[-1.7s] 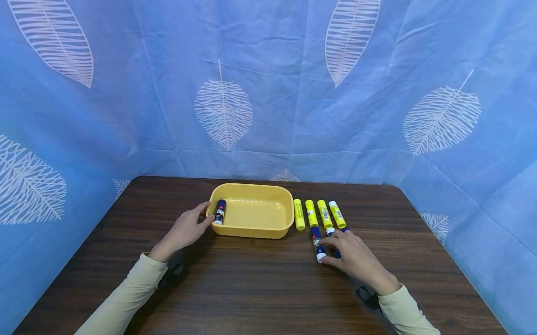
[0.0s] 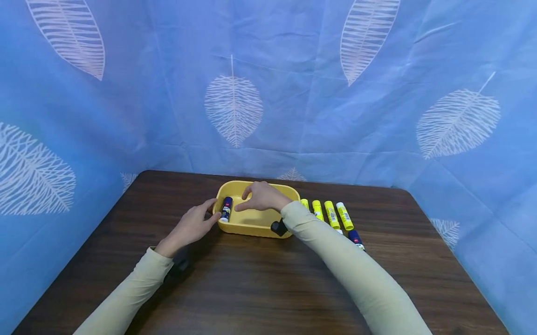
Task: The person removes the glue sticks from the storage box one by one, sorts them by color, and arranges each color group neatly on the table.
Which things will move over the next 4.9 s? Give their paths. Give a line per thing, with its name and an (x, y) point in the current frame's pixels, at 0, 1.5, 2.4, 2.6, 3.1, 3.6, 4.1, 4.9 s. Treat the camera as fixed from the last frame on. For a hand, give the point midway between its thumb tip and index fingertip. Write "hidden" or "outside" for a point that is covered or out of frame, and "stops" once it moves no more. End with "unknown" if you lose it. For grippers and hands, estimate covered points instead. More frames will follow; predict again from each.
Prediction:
dark blue glue stick with white base: (227, 209) (229, 209) (268, 207) (288, 219) (317, 234) (315, 247) stops
right hand: (246, 205) (234, 209) (275, 207) (294, 218) (324, 234) (322, 248) (321, 253) (317, 252)

